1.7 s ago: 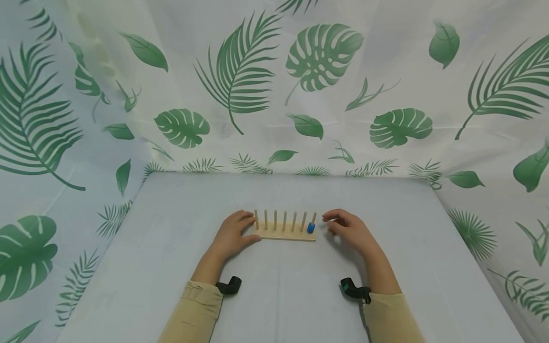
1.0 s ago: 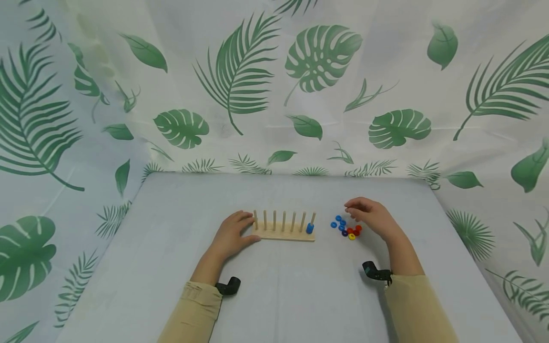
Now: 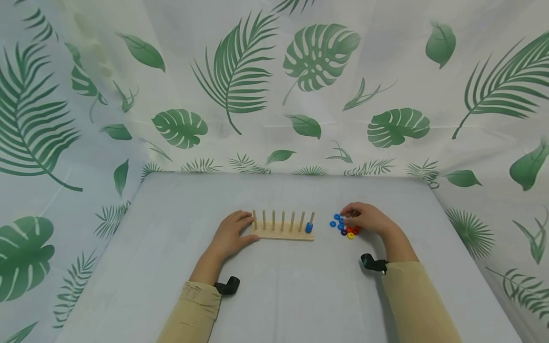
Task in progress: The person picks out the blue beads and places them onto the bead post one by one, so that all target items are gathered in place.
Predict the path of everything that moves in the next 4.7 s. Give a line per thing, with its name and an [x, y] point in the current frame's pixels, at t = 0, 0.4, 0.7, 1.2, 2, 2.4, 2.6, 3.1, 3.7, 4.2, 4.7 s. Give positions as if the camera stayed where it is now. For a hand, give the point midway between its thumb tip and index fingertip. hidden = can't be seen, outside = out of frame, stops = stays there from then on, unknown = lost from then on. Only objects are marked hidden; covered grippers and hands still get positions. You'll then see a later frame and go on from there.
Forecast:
blue ring bead: [341, 220] [341, 217] [342, 215] [342, 215] [345, 210] [343, 207] [338, 207] [326, 209] [316, 210] [313, 214] [310, 220]
right hand: [351, 217] [350, 216] [350, 216] [350, 216] [353, 211] [349, 208] [347, 208] [333, 210] [323, 211] [321, 214] [319, 220]

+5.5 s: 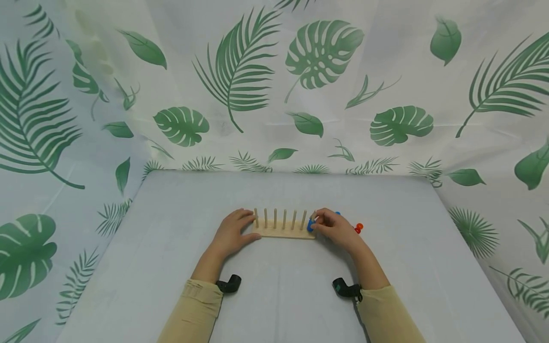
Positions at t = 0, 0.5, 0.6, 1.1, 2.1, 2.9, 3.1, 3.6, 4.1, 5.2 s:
blue ring bead: [338, 213] [338, 213] [338, 213] [338, 213] [338, 213] [337, 213] [337, 212] [339, 212] [337, 210] [321, 207]
right hand: [320, 222] [319, 223] [320, 222] [332, 212] [349, 207] [346, 213] [346, 214] [346, 214] [345, 211] [328, 208]

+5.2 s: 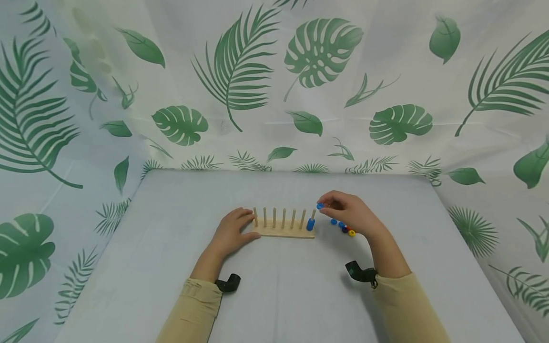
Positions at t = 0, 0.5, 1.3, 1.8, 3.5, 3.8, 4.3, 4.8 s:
blue ring bead: [320, 206] [316, 209] [312, 218] stops
right hand: [327, 207] [323, 210] [321, 218] [320, 219] [351, 213] [351, 217] stops

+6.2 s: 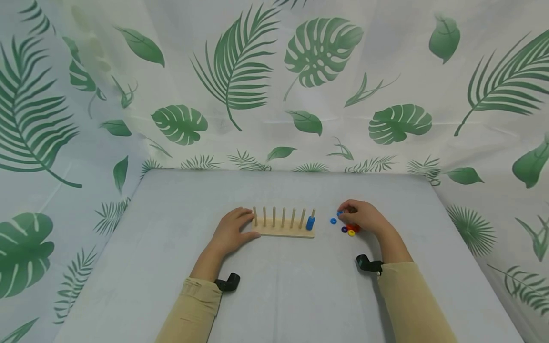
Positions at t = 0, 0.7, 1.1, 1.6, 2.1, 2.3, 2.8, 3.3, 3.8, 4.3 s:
blue ring bead: [340, 212] [338, 203] [333, 202] [323, 204] [316, 207] [315, 208] [313, 215] stops
right hand: [348, 213] [345, 205] [340, 204] [330, 205] [323, 208] [322, 210] [320, 215] [320, 216] [327, 214] [342, 209]

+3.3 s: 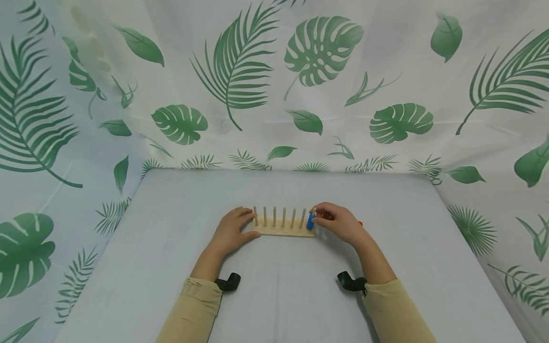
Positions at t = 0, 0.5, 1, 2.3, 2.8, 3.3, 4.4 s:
blue ring bead: [334, 221] [334, 221] [334, 221] [332, 218] [332, 217] [333, 212] [315, 207]
right hand: [320, 216] [327, 213] [342, 209] [340, 216] [341, 217] [342, 213] [324, 208]

